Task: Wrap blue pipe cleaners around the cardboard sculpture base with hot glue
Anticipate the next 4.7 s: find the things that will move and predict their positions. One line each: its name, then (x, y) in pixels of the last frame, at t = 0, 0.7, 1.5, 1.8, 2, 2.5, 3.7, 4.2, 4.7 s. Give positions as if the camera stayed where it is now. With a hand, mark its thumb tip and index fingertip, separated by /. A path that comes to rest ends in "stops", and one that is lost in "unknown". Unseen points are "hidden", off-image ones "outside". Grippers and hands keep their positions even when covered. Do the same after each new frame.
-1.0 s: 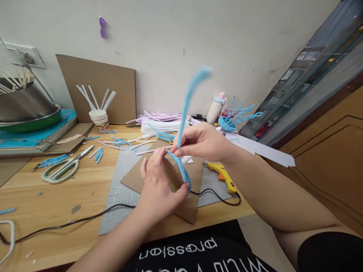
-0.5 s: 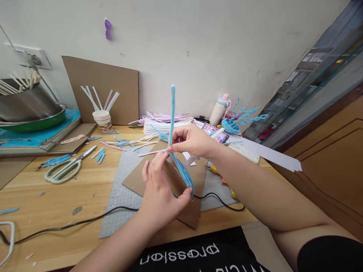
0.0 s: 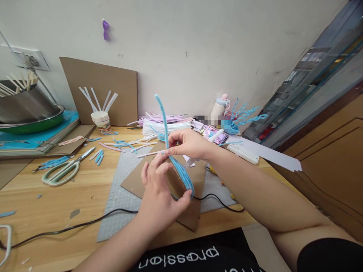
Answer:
cardboard sculpture base with white stem: (178, 178) (179, 180) (178, 179) (178, 178) (178, 178) (179, 177) (190, 186) (175, 174) (172, 177)
long blue pipe cleaner: (166, 128) (162, 131) (154, 138) (156, 138) (156, 138) (156, 136) (171, 142) (154, 137) (141, 149)
left hand: (184, 187)/(175, 168) (184, 188)/(179, 169) (181, 184)/(174, 166) (181, 186)/(175, 167) (181, 186)/(176, 168) (182, 189)/(178, 171) (197, 207)/(196, 183) (178, 183)/(177, 169) (174, 176)/(170, 178)
right hand: (162, 155)/(170, 151) (163, 154)/(169, 151) (187, 180)/(184, 175) (186, 180)/(186, 179) (185, 179)/(189, 179) (182, 174)/(193, 181) (187, 193)/(191, 192) (173, 176)/(172, 173) (171, 181)/(171, 180)

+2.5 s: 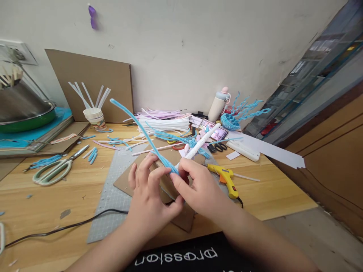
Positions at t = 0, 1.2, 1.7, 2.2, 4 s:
cardboard sculpture base with white stem: (170, 178) (183, 187) (168, 174) (164, 177) (170, 179)
long blue pipe cleaner: (145, 134) (162, 140) (145, 135) (129, 148) (205, 216)
left hand: (174, 191)/(169, 172) (189, 209)/(188, 185) (170, 183)/(169, 169) (165, 176)/(161, 178) (176, 183)/(157, 156)
right hand: (173, 175)/(185, 183) (179, 194)/(184, 193) (165, 176)/(165, 172) (163, 181)/(164, 180) (224, 180)/(233, 186)

